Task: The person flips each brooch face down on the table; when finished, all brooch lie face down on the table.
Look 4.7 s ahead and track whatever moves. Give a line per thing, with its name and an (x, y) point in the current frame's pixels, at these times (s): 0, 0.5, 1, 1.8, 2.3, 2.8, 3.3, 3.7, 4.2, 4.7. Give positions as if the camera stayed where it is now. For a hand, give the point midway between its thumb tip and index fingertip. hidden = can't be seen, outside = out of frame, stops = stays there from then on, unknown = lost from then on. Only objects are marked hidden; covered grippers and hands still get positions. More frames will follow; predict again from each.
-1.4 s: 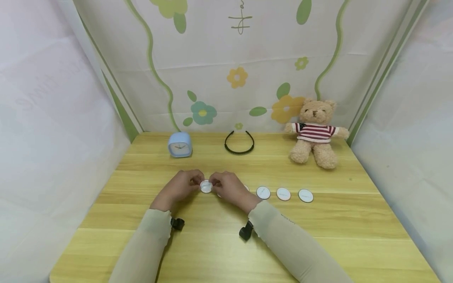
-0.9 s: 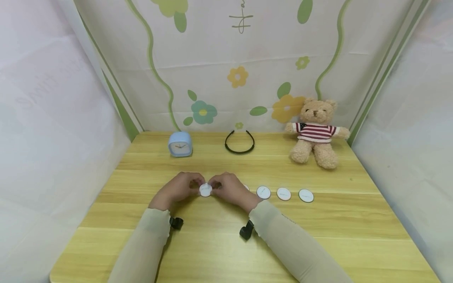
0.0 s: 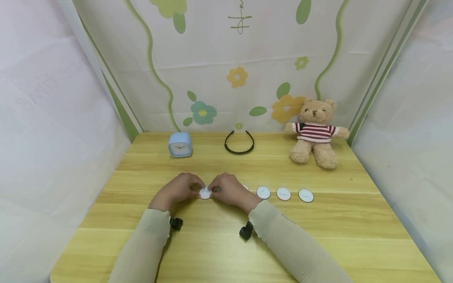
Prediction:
round red brooch with white back: hidden hidden (172, 191) (184, 192) (185, 192) (185, 193) (187, 187) (187, 189) (186, 192) (185, 194)
left hand: (202, 194) (182, 186) (169, 190) (180, 192) (181, 192) (182, 193) (182, 185) (181, 188) (182, 192) (181, 195)
right hand: (208, 195) (208, 194) (208, 194) (202, 192) (187, 194) (185, 194) (190, 186) (190, 190) (188, 193) (187, 194)

